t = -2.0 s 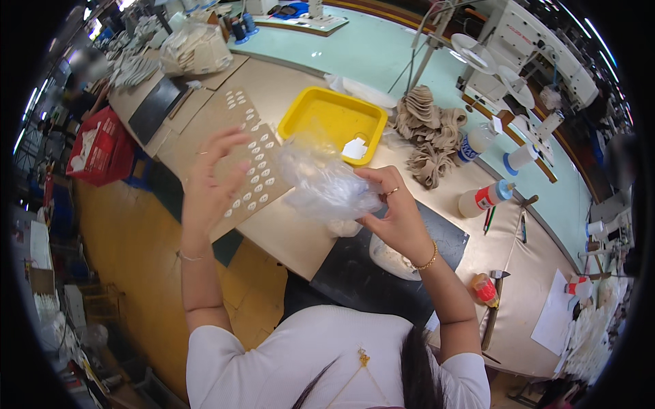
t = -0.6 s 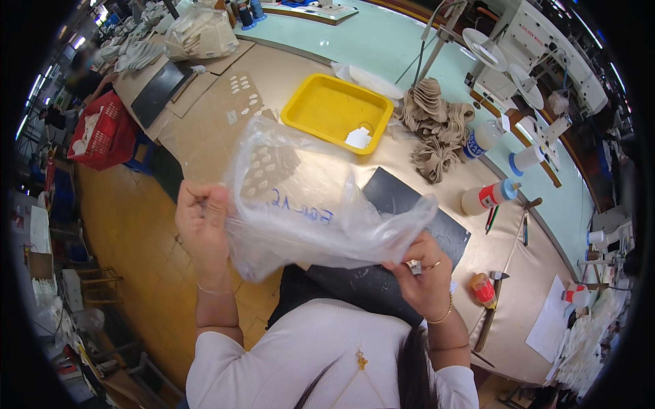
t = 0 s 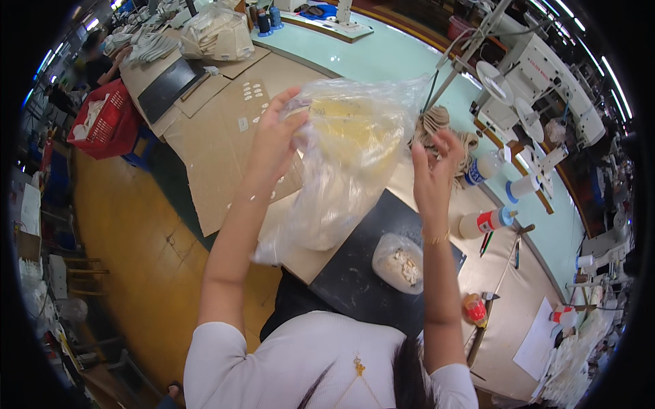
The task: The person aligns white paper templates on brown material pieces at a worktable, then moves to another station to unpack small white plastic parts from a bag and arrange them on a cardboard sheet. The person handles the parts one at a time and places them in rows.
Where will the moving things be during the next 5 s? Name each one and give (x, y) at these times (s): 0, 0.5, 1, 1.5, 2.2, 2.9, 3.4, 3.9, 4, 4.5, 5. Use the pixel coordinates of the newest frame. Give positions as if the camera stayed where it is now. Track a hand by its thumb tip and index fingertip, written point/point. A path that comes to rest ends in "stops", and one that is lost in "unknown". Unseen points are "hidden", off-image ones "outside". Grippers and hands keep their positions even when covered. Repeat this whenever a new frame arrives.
large clear plastic bag: (340, 164) (342, 159) (366, 98) (366, 84) (363, 84) (359, 59) (275, 132) (312, 265) (316, 263) (347, 245) (347, 245)
small plastic bag of cream parts: (399, 263) (399, 263) (399, 263) (399, 263) (399, 263) (399, 263) (399, 263) (399, 263) (399, 263) (458, 253) (390, 135)
left hand: (306, 114)/(298, 91) (324, 101)/(314, 102) (316, 80)/(316, 99) (316, 85)/(311, 107) (325, 103)/(309, 101) (308, 82)/(306, 83) (223, 59)/(228, 43) (305, 222)/(312, 219) (316, 214)/(322, 208) (346, 152)/(337, 163) (351, 161)/(346, 169)
right hand: (408, 151)/(434, 135) (322, 229)/(330, 212) (414, 86)/(414, 104) (402, 34)/(411, 44) (398, 23)/(402, 31) outside (416, 257)/(403, 214) (386, 289)/(405, 249) (385, 287)/(401, 251) (458, 262)/(468, 251) (392, 135)/(402, 138)

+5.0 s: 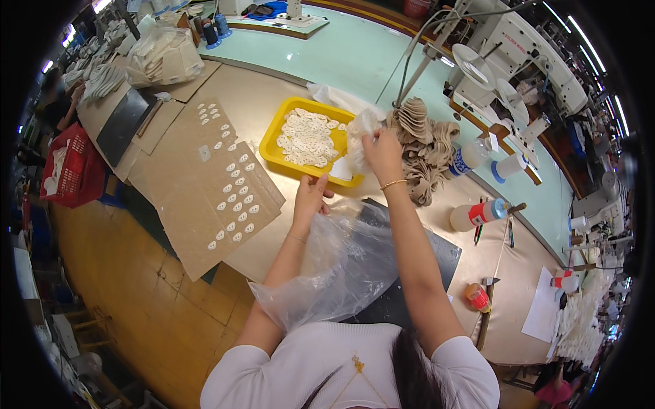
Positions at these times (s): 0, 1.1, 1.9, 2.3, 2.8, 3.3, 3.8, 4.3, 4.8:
large clear plastic bag: (333, 268) (333, 268) (348, 264) (375, 279) (512, 394) (450, 403) (445, 406) (468, 371) (469, 370)
small plastic bag of cream parts: (361, 141) (344, 150) stops
left hand: (324, 172)/(320, 180) (334, 152)/(328, 154) (330, 245)/(332, 229) (326, 254)/(334, 219) outside/(506, 396) outside (424, 386)/(448, 385) (468, 357)/(478, 341) (492, 347)/(484, 347)
right hand: (363, 138)/(373, 138) (358, 152)/(364, 136) (359, 184)/(359, 151) (409, 274)/(407, 245) outside/(522, 407) outside outside/(471, 403) (498, 357)/(494, 357) (497, 352)/(490, 353)

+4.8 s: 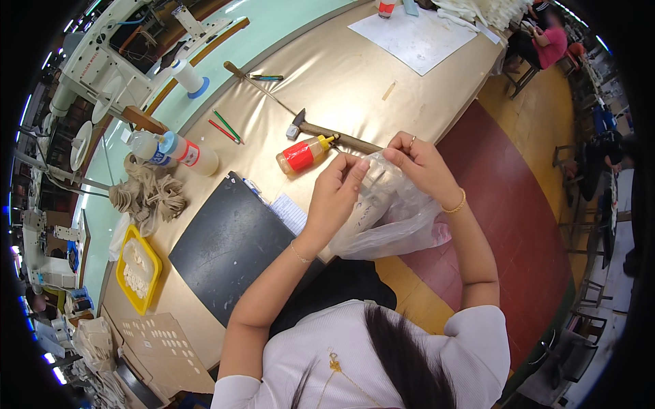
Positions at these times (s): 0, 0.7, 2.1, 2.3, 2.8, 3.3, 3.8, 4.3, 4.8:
large clear plastic bag: (387, 213) (379, 228) (377, 230) (357, 245) stops
cardboard sheet with rows of white parts: (162, 350) (162, 350) (162, 350) (162, 350) (162, 350) (174, 346) (174, 347) (207, 348) (211, 320)
left hand: (366, 164)/(365, 174) (360, 192)/(353, 192) (315, 306)/(320, 290) (231, 389)/(211, 395) (278, 320)/(270, 299) (199, 390)/(204, 396) (199, 393)/(197, 387) (257, 380)/(247, 371) (238, 383)/(234, 374)
right hand: (385, 153)/(391, 159) (373, 184)/(383, 185) (369, 257)/(365, 248) (309, 262)/(295, 246) (302, 240)/(286, 224) (289, 238)/(273, 224) (269, 247)/(255, 235) (217, 321)/(217, 316) (213, 263)/(211, 258)

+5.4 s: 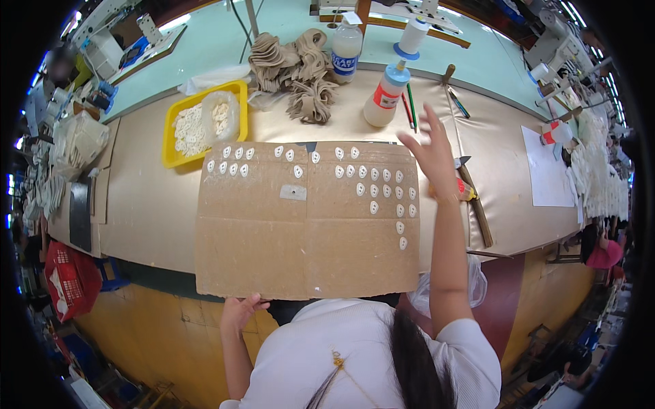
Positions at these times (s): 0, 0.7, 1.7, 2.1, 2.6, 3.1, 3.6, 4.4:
cardboard sheet with rows of white parts: (307, 218) (329, 203) (330, 205) (336, 204) (326, 192) stops
glue bottle with blue cap and red label: (386, 96) (373, 57) stops
red and green pencils: (409, 107) hidden (409, 101) (406, 93) (401, 148) (188, 305) (294, 301) (281, 292)
left hand: (257, 293)/(258, 283) (289, 283)/(295, 288) (218, 225)/(218, 216) (230, 231)/(222, 220) (239, 223)/(238, 204) (182, 296)/(196, 296) (303, 301)/(297, 298) (283, 297)/(284, 299)
right hand: (401, 134)/(425, 109) (364, 54)/(380, 47) (412, 118)/(421, 115) (415, 109)/(423, 106) (394, 164)/(393, 153) (259, 287)/(248, 273) (285, 289)/(278, 282) (284, 284)/(280, 278)

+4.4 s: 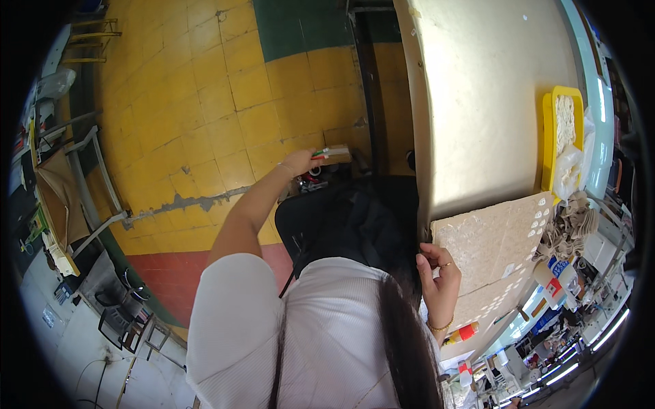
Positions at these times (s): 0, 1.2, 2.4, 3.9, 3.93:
cardboard sheet with rows of white parts: (493, 264) (493, 264) (493, 264) (470, 287) (470, 287)
left hand: (317, 159)/(312, 158) (300, 190)/(310, 188) (309, 167)/(323, 158) (494, 191)/(503, 179) (494, 193)/(502, 180)
right hand: (421, 257)/(424, 247) (425, 254)/(425, 249) (422, 252)/(423, 242) (459, 323)/(461, 323) (465, 319)/(468, 318)

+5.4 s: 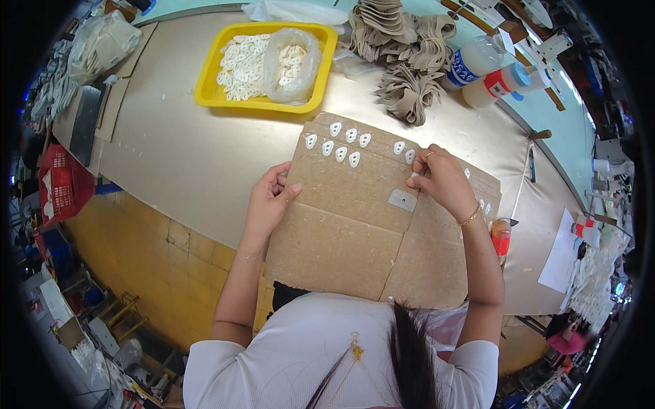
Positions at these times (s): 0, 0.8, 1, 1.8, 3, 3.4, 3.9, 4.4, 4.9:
small white oval plastic part: (414, 178) (440, 172) (420, 174) (376, 144) stops
left hand: (299, 186)/(294, 165) (290, 180)/(287, 161) (289, 180)/(287, 162) (288, 180)/(286, 164) (290, 64)/(294, 55) (290, 60)/(289, 61) (292, 79)/(299, 58) (287, 68)/(296, 52) (288, 49)/(285, 47)
right hand: (412, 183)/(423, 173) (443, 172)/(438, 161) (426, 170)/(422, 161) (381, 142)/(381, 137) (396, 159)/(402, 152) (393, 167)/(397, 161) (385, 168)/(389, 161) (376, 209)/(380, 203) (445, 229)/(449, 223)

